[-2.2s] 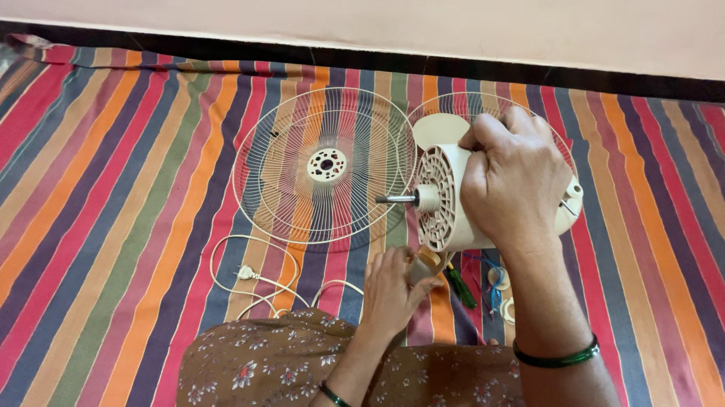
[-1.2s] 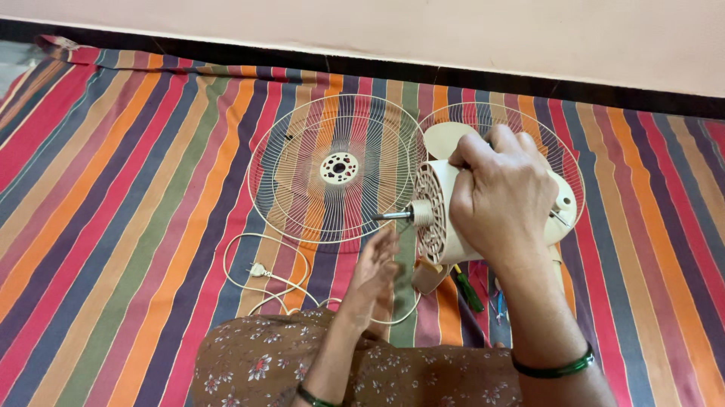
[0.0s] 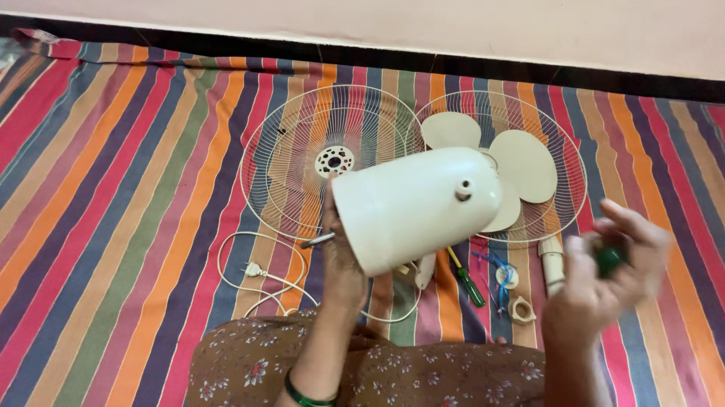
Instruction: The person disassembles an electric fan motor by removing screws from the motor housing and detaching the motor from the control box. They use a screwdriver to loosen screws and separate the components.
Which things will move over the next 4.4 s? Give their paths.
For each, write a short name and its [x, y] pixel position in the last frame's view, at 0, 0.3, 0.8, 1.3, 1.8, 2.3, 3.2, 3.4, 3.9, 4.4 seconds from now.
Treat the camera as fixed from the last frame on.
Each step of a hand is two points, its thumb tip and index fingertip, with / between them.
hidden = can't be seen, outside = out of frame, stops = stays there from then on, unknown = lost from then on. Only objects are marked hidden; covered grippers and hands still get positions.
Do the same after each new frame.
cream fan motor with attached control box: [417, 209] [361, 211] [326, 231] [318, 241] [320, 252] [323, 253] [330, 258] [331, 257] [327, 247] [326, 247]
small green-handled screwdriver: [608, 259] [462, 236] [450, 243] [436, 251] [436, 251] [436, 251] [436, 251] [436, 251] [436, 251] hidden
left hand: [330, 229]/[337, 178] [308, 234]/[310, 212] [285, 255]/[291, 236] [268, 250]/[280, 229] [277, 251]/[300, 229] [290, 259]/[304, 244] [311, 245]/[323, 231] [304, 251]/[324, 237] [306, 272]/[324, 267] [310, 281]/[329, 275]
right hand: [583, 244]/[605, 209] [459, 250]/[449, 234] [442, 264]/[437, 251] [402, 295]/[406, 235] [421, 299]/[407, 239] [426, 294]/[409, 244] [437, 290]/[420, 246] [437, 292]/[419, 245] [433, 289]/[417, 245] [432, 286]/[414, 243]

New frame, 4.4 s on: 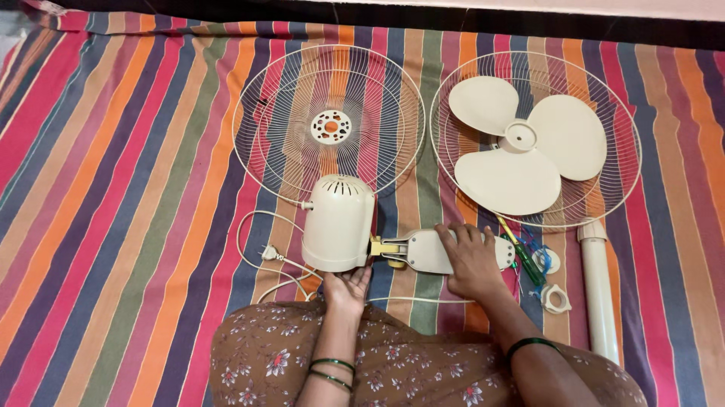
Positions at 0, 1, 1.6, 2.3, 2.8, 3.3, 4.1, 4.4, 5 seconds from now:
small green-handled screwdriver: hidden hidden hidden [502, 224] [494, 215] [484, 204] [374, 119] [368, 115] [361, 112]
left hand: [329, 262]/[348, 255] [375, 260]/[384, 258] [402, 264]/[389, 228] [392, 262]/[384, 217] [378, 252]/[375, 196] [391, 245]/[389, 200] [411, 260]/[396, 204] [413, 255]/[399, 219] [414, 256]/[400, 221]
right hand: [458, 271]/[439, 224] [473, 254]/[487, 218] [488, 245]/[482, 213] [511, 246]/[511, 237] [503, 248]/[513, 232] [520, 225]/[530, 213] [448, 223]/[454, 217] [445, 225]/[449, 218] [438, 229]/[442, 219]

